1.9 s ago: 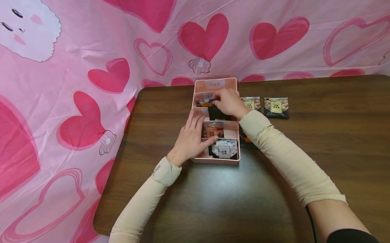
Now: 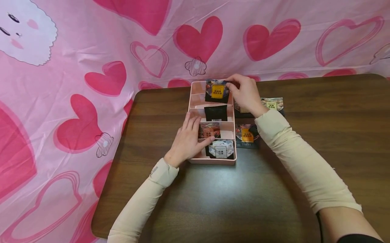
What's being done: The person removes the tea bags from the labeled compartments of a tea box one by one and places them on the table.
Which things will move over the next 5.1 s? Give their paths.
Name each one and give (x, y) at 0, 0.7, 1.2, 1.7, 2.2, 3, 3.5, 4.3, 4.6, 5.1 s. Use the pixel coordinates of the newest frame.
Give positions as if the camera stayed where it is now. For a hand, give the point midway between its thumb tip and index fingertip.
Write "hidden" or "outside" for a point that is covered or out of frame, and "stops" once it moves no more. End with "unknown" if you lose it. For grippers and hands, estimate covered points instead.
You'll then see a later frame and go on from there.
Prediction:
dark tea bag with orange-yellow label: (218, 91) (232, 91) (245, 98) (259, 111) (271, 127) (278, 134) (277, 139) (278, 136) stops
right hand: (227, 81) (243, 77) (259, 84) (270, 99) (279, 114) (284, 122) (286, 128) (287, 125) (279, 123) (251, 111)

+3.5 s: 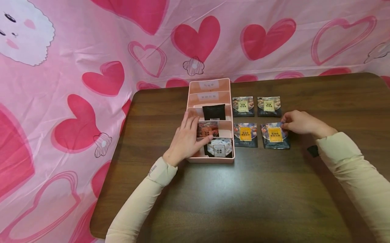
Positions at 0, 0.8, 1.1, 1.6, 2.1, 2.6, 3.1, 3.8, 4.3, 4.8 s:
dark tea bag with green label: (214, 112) (214, 112) (214, 112) (214, 112) (214, 112) (214, 113) (213, 115) (217, 113) (219, 111) (223, 112)
right hand: (284, 127) (285, 124) (276, 121) (249, 110) (226, 106) (222, 106) (221, 111) (224, 108) (226, 105) (234, 100)

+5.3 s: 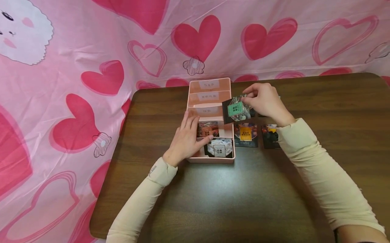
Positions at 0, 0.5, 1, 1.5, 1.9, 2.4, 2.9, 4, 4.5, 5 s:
dark tea bag with green label: (236, 109) (248, 106) (264, 106) (287, 108) (301, 110) (303, 111) (300, 112) (300, 113) stops
right hand: (244, 95) (254, 94) (270, 93) (291, 91) (302, 95) (301, 100) (294, 103) (300, 95) (294, 94) (271, 93)

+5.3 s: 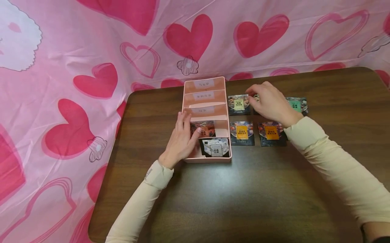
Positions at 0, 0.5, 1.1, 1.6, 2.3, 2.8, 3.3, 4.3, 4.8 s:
right hand: (249, 96) (219, 121) (212, 126) (210, 126) (208, 128) (210, 130) (211, 130) (213, 129) (214, 125)

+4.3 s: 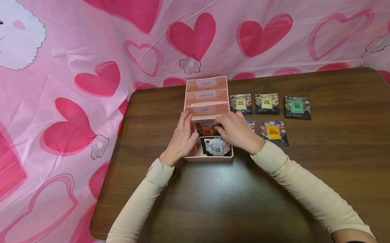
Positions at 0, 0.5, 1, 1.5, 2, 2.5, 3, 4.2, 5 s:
dark tea bag with salmon-red label: (207, 128) (209, 127) (213, 122) (216, 117) (222, 115) (234, 115) (255, 115) (296, 123) (309, 133)
right hand: (215, 128) (216, 124) (220, 119) (224, 112) (229, 108) (241, 104) (263, 101) (309, 107) (320, 118)

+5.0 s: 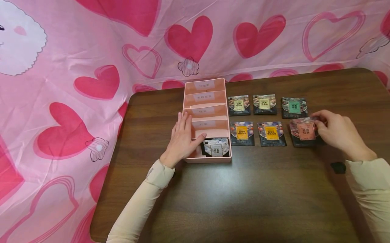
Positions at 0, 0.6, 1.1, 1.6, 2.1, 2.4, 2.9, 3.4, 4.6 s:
right hand: (317, 118) (315, 122) (312, 124) (315, 124) (315, 124) (314, 123) (283, 119) (245, 128) (225, 145)

